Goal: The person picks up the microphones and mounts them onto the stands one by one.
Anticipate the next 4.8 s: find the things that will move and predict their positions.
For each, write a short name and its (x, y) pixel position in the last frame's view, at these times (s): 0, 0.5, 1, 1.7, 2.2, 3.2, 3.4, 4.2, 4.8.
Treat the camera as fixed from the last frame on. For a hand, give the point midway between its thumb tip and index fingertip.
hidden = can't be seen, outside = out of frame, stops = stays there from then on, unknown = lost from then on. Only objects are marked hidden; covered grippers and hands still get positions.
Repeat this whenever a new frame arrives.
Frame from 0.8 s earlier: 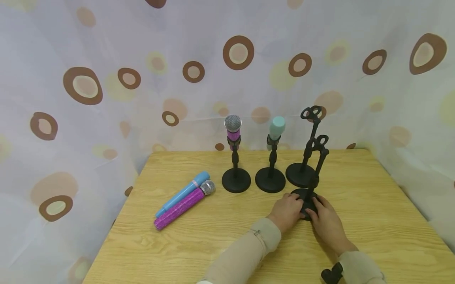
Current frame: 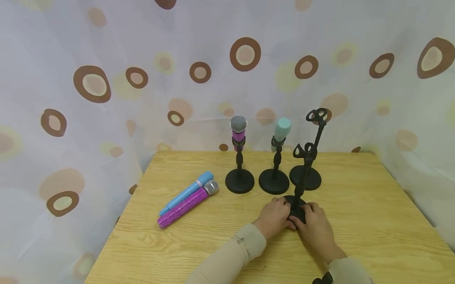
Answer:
black microphone stand: (300, 189) (290, 191) (280, 196) (269, 199) stops
purple glitter microphone: (188, 204) (188, 204) (188, 204) (188, 204) (188, 204) (188, 205) (189, 206) (198, 213) (217, 201)
left hand: (294, 215) (286, 215) (278, 217) (268, 220) (264, 218) (208, 195) (206, 197) (216, 204) (229, 195)
right hand: (300, 209) (288, 211) (280, 214) (271, 220) stops

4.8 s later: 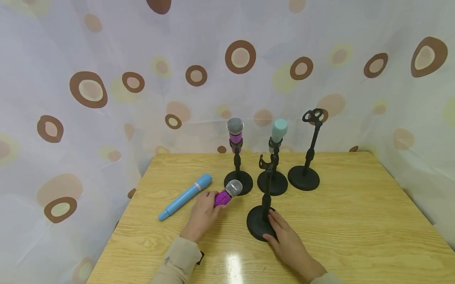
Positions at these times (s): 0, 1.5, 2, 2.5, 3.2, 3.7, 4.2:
purple glitter microphone: (215, 203) (245, 170) (254, 156) (261, 144) (267, 148) stops
left hand: (227, 197) (250, 163) (259, 150) (266, 140) (272, 144) (272, 147) (271, 153)

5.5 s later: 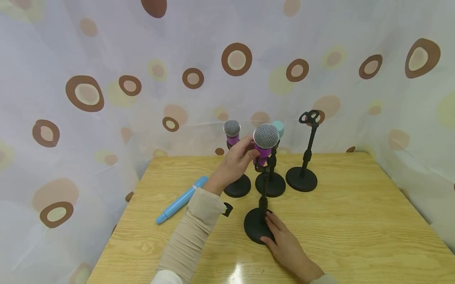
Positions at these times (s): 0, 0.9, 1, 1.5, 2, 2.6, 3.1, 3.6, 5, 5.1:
left hand: (266, 145) (267, 157) (267, 156) (266, 156) (266, 156) (267, 156) (270, 159) stops
right hand: (267, 225) (267, 224) (267, 224) (271, 199) (271, 157) (271, 158) (273, 159) (271, 163) (272, 194) (273, 197)

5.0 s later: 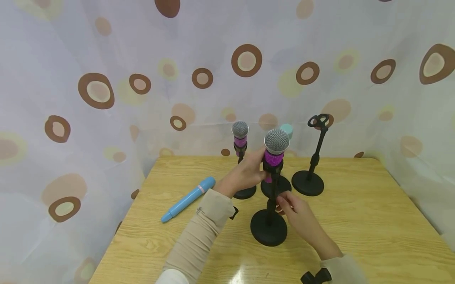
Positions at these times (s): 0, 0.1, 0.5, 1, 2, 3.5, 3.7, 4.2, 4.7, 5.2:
left hand: (276, 163) (277, 162) (277, 162) (260, 171) (281, 198) stops
right hand: (279, 197) (279, 200) (278, 214) (277, 224) (273, 225) stops

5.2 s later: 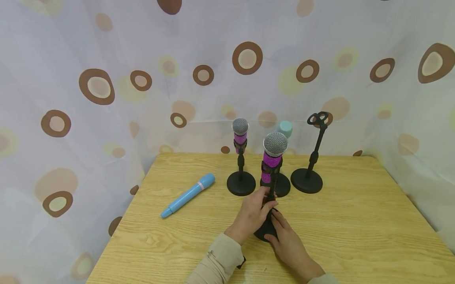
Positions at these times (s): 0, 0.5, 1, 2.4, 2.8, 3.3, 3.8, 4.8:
purple glitter microphone: (272, 161) (272, 164) (273, 164) (272, 172) (272, 175) stops

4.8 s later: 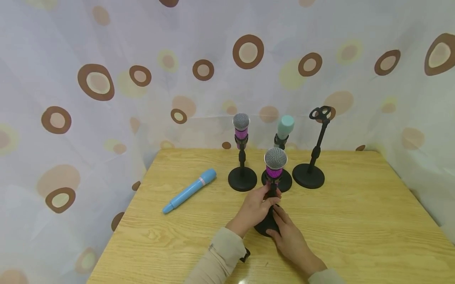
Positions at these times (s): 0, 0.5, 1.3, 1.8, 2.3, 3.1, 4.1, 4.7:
black microphone stand: (272, 198) (272, 198) (272, 198) (272, 198) (272, 198) (272, 197) (277, 196) (303, 194)
purple glitter microphone: (274, 172) (273, 171) (274, 171) (274, 172) (273, 171) (275, 171) (280, 170) (307, 166)
left hand: (284, 194) (283, 195) (282, 194) (282, 195) (268, 217) (268, 217) (274, 216) (295, 214)
right hand: (273, 216) (273, 216) (273, 217) (273, 217) (273, 217) (273, 216) (278, 214) (301, 213)

